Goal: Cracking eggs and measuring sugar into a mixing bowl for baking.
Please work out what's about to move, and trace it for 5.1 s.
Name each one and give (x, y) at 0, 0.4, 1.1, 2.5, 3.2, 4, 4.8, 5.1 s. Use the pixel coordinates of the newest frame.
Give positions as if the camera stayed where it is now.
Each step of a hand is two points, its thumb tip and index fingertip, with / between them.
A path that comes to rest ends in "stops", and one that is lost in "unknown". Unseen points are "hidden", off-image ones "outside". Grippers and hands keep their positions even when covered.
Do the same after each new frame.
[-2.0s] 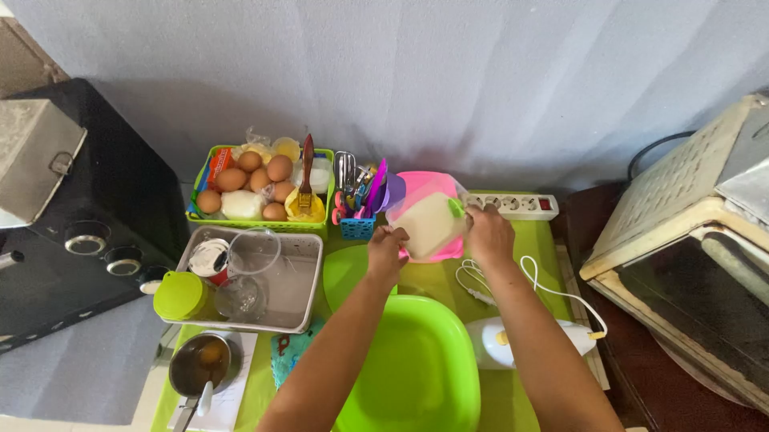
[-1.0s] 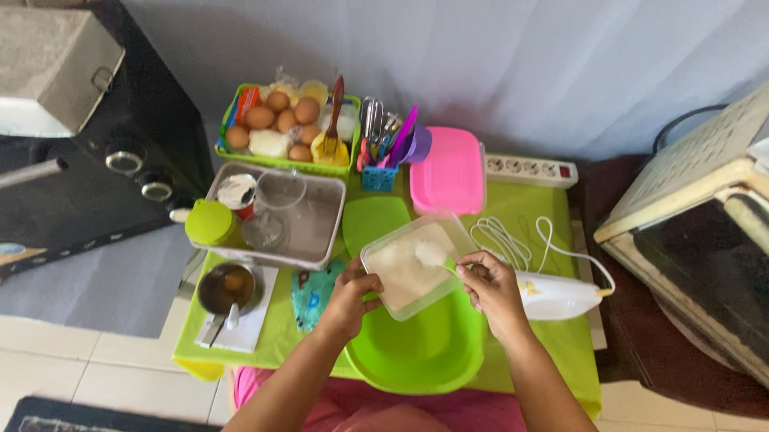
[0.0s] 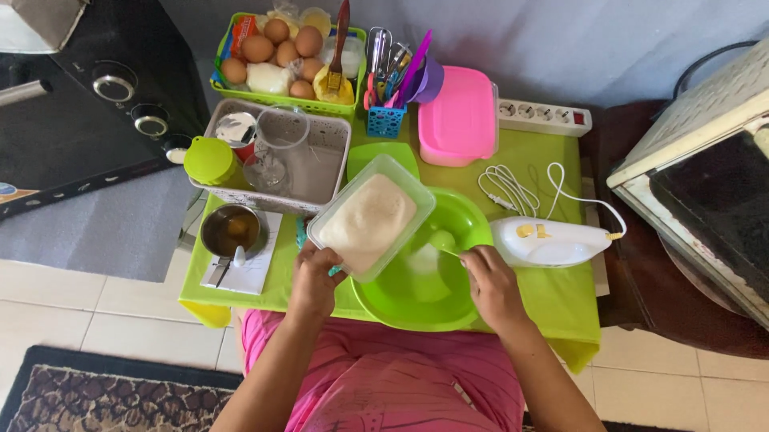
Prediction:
clear plastic sugar container: (371, 217) (391, 227) (399, 237) (405, 235) (395, 225) (402, 211) (398, 213) (383, 201)
green plastic measuring spoon: (453, 250) (454, 224) (430, 246) (419, 245) (446, 239) (433, 203) (446, 226) (456, 252)
left hand: (339, 258)/(336, 232) (358, 268)/(354, 237) (368, 276)/(355, 237) (378, 275)/(356, 229) (366, 265)/(359, 234) (373, 247)/(364, 215) (373, 248)/(359, 214) (359, 238)/(346, 207)
right hand: (466, 260)/(460, 257) (462, 235)/(465, 226) (441, 251)/(440, 245) (431, 249)/(428, 244) (464, 245)/(462, 237) (443, 210)/(441, 202) (467, 229)/(465, 223) (472, 266)/(463, 255)

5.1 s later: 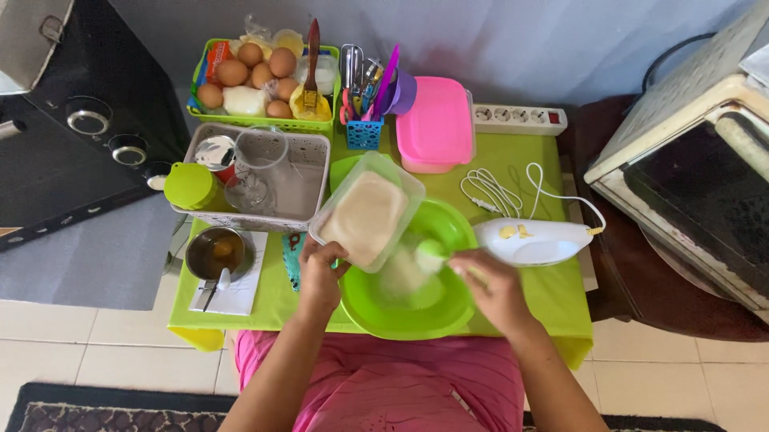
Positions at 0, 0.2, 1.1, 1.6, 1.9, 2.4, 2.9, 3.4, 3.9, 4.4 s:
clear plastic sugar container: (368, 212) (374, 214) (391, 229) (358, 216) (372, 222) (397, 234) (390, 235) (357, 214) (381, 218) (391, 222)
green plastic measuring spoon: (443, 258) (461, 240) (424, 238) (441, 257) (455, 228) (409, 247) (423, 241) (446, 251) (446, 215) (436, 215)
left hand: (346, 251)/(332, 221) (348, 253)/(337, 224) (363, 270)/(352, 229) (339, 259)/(325, 229) (347, 264)/(338, 232) (378, 272)/(360, 224) (362, 276)/(353, 238) (335, 259)/(320, 231) (353, 260)/(345, 227) (359, 260)/(355, 224)
right hand: (461, 270)/(451, 261) (468, 244)/(461, 232) (444, 242)/(440, 235) (461, 269)/(449, 260) (473, 239)/(465, 228) (429, 247)/(423, 240) (442, 242)/(437, 234) (467, 260)/(462, 250) (459, 224)/(458, 210) (456, 224)/(449, 210)

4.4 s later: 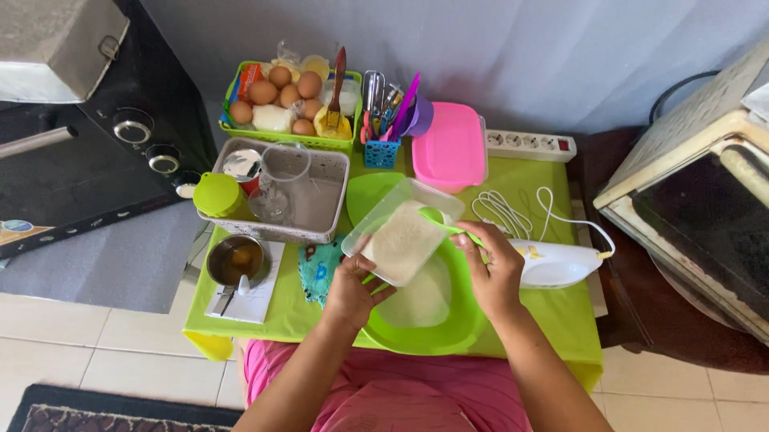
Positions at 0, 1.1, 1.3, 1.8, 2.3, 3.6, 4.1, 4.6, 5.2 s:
clear plastic sugar container: (404, 233) (462, 143) (461, 138) (458, 137) (458, 130) (459, 129) (454, 142) (456, 142) (461, 140)
green plastic measuring spoon: (448, 226) (495, 140) (489, 140) (527, 166) (486, 211) (489, 198) (488, 207) (487, 214) hidden
clear plastic container lid: (457, 145) hidden hidden hidden hidden (472, 147) (453, 149) (453, 147) (459, 147)
left hand: (372, 266)/(369, 233) (466, 164)/(432, 164) (466, 162)/(430, 159) (459, 164)/(428, 162) (449, 163)/(428, 158) (436, 141)/(428, 155) (431, 154)/(421, 150) (431, 160)/(421, 153) (442, 159)/(432, 140)
right hand: (466, 235)/(461, 222) (505, 156)/(506, 139) (492, 154)/(492, 140) (561, 164)/(560, 166) (500, 176)/(494, 173) (442, 156)/(448, 149) (481, 163)/(487, 159) (475, 161)/(480, 157) (484, 137)/(483, 121)

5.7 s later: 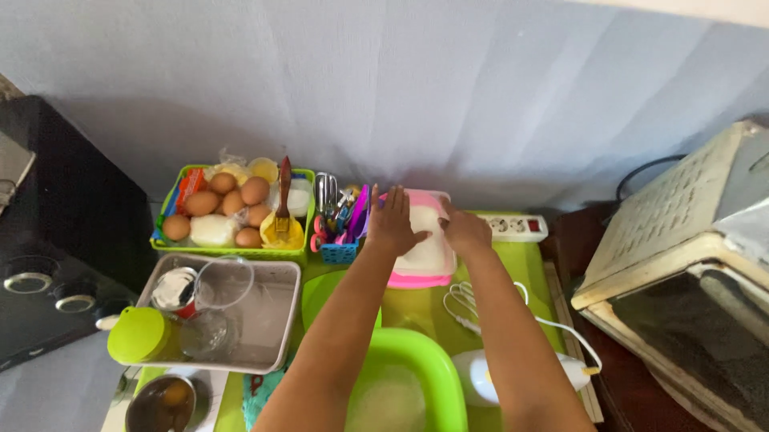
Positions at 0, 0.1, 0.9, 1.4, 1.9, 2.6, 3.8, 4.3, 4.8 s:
green plastic measuring spoon: hidden hidden hidden (334, 273) (351, 231) (352, 226) hidden hidden hidden
large green mixing bowl: (387, 396) (387, 396) (387, 396) (387, 396) (387, 396) (387, 396) (406, 386) (395, 376) (395, 376)
left hand: (428, 234)/(403, 197) (428, 234)/(403, 198) (445, 281)/(446, 233) (345, 294)/(349, 298) (304, 312)/(304, 313) (290, 322)/(292, 320) (335, 350)/(333, 332) (302, 326)/(293, 306) (286, 222)/(272, 215)
right hand: (443, 221)/(444, 202) (443, 221)/(443, 202) (458, 221)/(476, 186) (365, 309)/(375, 283) (372, 219)/(363, 210) (360, 211)/(357, 207) (468, 343)/(467, 315) (436, 302)/(437, 278) (420, 222)/(426, 204)

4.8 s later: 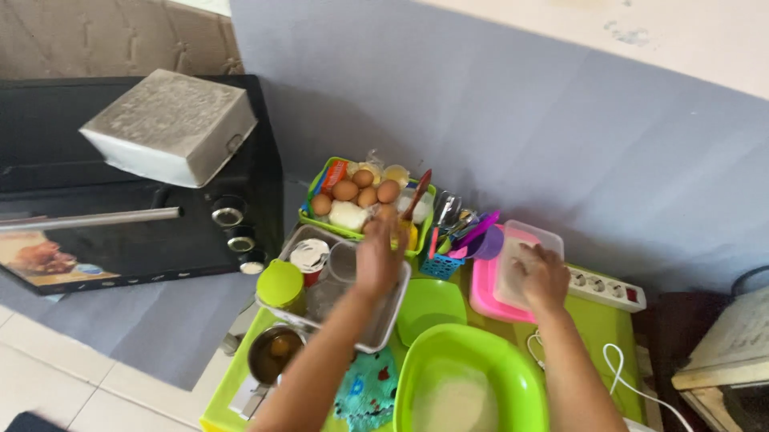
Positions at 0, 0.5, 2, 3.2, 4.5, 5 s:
small clear cup of yellow paste: (395, 176) hidden (433, 257) hidden (421, 247) (404, 226)
pink-handled scissors: (434, 242) (434, 242) (434, 242) (434, 242) (460, 214) (422, 211)
left hand: (407, 229)/(395, 221) (404, 191)/(390, 173) (448, 268)/(436, 235) (430, 295)/(428, 242) (445, 253)/(430, 215) (423, 222)/(413, 219)
right hand: (513, 262)/(522, 247) (507, 266)/(508, 254) (503, 257)/(505, 244) (465, 258)/(456, 244) (469, 220)/(468, 209) (446, 217)/(447, 222)

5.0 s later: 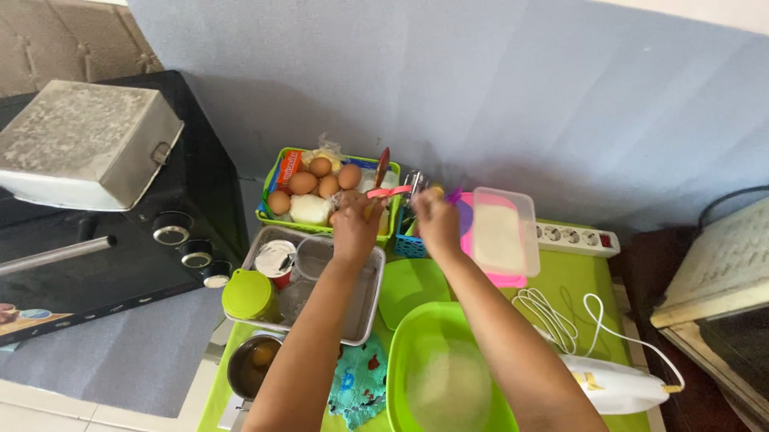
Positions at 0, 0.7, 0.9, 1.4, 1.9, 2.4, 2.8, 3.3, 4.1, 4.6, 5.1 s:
small clear cup of yellow paste: (370, 211) (366, 212) (370, 213) (368, 214) (367, 219) (373, 222) (378, 216) (391, 208) (398, 224) (428, 310) (469, 399)
pink-handled scissors: (386, 193) (381, 194) (385, 196) (379, 194) (375, 195) (378, 202) (389, 192) (392, 181) (399, 201) (414, 215) (414, 215)
yellow plastic measuring spoon: hidden hidden hidden (419, 206) (425, 211) (424, 222) (419, 229) hidden hidden hidden hidden
purple plastic measuring spoon: hidden hidden hidden (432, 226) (435, 223) (435, 223) (436, 223) (449, 253) (458, 262) (519, 311) (511, 385)
left hand: (389, 204)/(378, 202) (382, 204)/(375, 203) (386, 209)/(376, 207) (381, 204)/(373, 207) (380, 211)/(372, 206) (385, 216)/(376, 212) (396, 205)/(385, 201) (400, 195)/(395, 195) (397, 211)/(379, 196) (435, 335)/(427, 271) (471, 420)/(478, 354)
right hand: (413, 196)/(415, 201) (408, 221)/(401, 211) (408, 224)/(407, 214) (431, 202)/(430, 194) (451, 193)/(453, 186) (426, 225)/(426, 223) (437, 234)/(434, 222) (458, 244)/(456, 232) (461, 256)/(454, 244) (516, 275)/(515, 263) (489, 380)/(484, 369)

